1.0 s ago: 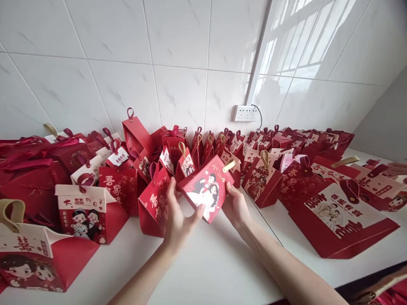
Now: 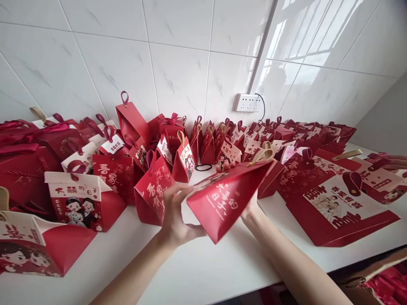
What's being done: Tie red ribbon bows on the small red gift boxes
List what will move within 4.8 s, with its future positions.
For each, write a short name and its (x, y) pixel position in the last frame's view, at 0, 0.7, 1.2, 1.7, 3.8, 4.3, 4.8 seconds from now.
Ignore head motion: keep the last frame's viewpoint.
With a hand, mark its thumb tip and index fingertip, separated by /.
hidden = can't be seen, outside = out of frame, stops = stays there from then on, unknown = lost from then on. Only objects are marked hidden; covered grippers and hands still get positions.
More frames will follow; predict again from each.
red gift box with cartoon couple and gold loop handle: (226, 199) (213, 185) (214, 180) (213, 174) hidden hidden hidden
left hand: (211, 216)/(192, 190) (191, 180)/(201, 184) (192, 180)/(199, 179) (203, 198)/(188, 174) unknown
right hand: (236, 169)/(227, 167) (237, 167)/(232, 176) (239, 170)/(239, 170) (235, 172)/(232, 169) unknown

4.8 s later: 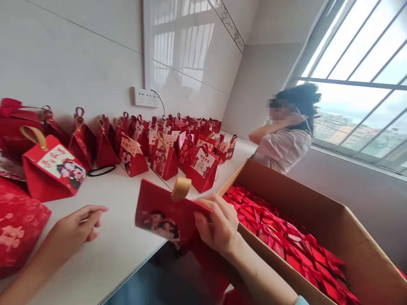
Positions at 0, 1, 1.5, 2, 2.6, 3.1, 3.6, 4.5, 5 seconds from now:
red gift box with cartoon couple and gold loop handle: (170, 216) (181, 170) stops
small red gift box with red ribbon bow and gold emblem: hidden hidden hidden hidden (96, 184) (103, 186) stops
left hand: (106, 209)/(107, 213) (103, 221)/(112, 218) unknown
right hand: (193, 211)/(188, 206) (185, 173)/(200, 164) unknown

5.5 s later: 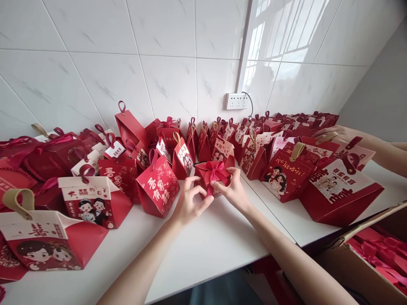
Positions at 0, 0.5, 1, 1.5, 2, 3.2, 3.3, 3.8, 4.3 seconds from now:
small red gift box with red ribbon bow and gold emblem: (212, 177) (204, 185) (204, 186) (204, 186) (204, 184) (202, 189) stops
left hand: (210, 196)/(205, 198) (198, 183)/(191, 168) (200, 187)/(199, 180) (190, 181)/(189, 186) (188, 181)/(188, 186) (203, 188)/(188, 175) (204, 189)/(188, 176) (203, 187)/(187, 174) (203, 186)/(188, 172)
right hand: (212, 181)/(226, 172) (222, 180)/(220, 184) (216, 183)/(217, 187) (217, 181)/(222, 187) (222, 174)/(226, 185) (193, 217)/(193, 226) (192, 222)/(193, 228) (190, 222)/(191, 237) (216, 203)/(215, 205)

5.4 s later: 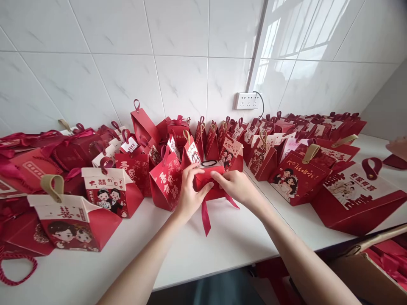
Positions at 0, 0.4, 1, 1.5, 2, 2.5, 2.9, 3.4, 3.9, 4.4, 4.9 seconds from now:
small red gift box with red ribbon bow and gold emblem: (211, 183) (209, 180) (209, 179) (209, 180) (209, 179) (213, 190) (210, 196) (223, 196) stops
left hand: (211, 181)/(204, 174) (203, 176)/(202, 180) (199, 175)/(197, 180) (201, 175)/(202, 178) (204, 189)/(209, 173) (209, 188)/(211, 175) (206, 177)/(206, 185) (182, 169)/(186, 176) (160, 180)/(185, 175) (208, 180)/(203, 185) (210, 183)/(205, 194)
right hand: (213, 172)/(230, 188) (219, 174)/(225, 184) (223, 171)/(228, 183) (219, 185)/(223, 178) (223, 180)/(222, 181) (228, 174)/(230, 179) (234, 171)/(237, 176) (265, 166)/(270, 172) (233, 184)/(245, 190) (231, 187)/(239, 187) (237, 182)/(248, 191)

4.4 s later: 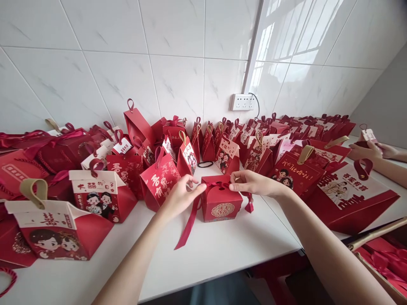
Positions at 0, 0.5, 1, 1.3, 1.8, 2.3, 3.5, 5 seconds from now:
small red gift box with red ribbon bow and gold emblem: (221, 199) (221, 201) (221, 202) (219, 207) (222, 211) (214, 209) (211, 206) (210, 207)
left hand: (204, 182)/(199, 187) (206, 186)/(201, 197) (201, 183)/(195, 196) (200, 187)/(194, 199) (207, 200)/(197, 208) (205, 194)/(198, 200) (204, 181)/(203, 181) (210, 183)/(215, 190)
right hand: (228, 189)/(236, 189) (234, 184)/(244, 193) (237, 185)/(250, 191) (236, 195)/(247, 203) (235, 198)/(236, 205) (209, 184)/(207, 189) (206, 185)/(218, 179) (214, 192)/(216, 194)

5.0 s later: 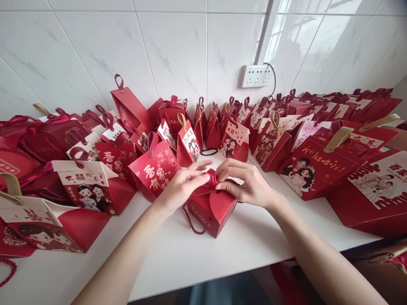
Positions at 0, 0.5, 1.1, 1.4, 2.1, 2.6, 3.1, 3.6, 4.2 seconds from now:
small red gift box with red ribbon bow and gold emblem: (211, 204) (209, 204) (213, 202) (214, 223) (227, 270) (227, 274) (227, 274) (227, 272) (225, 267)
left hand: (211, 175)/(218, 184) (208, 177)/(213, 190) (204, 185)/(203, 190) (195, 222)/(196, 228) (199, 269)/(202, 292) (200, 256)/(203, 281) (191, 254)/(194, 290) (191, 256)/(195, 291) (187, 254)/(192, 280)
right hand: (216, 186)/(219, 188) (215, 189)/(214, 185) (224, 191)/(218, 192) (246, 228)/(223, 224) (251, 268)/(274, 297) (243, 274)/(269, 296) (260, 262)/(275, 279) (252, 266)/(279, 303) (255, 248)/(279, 283)

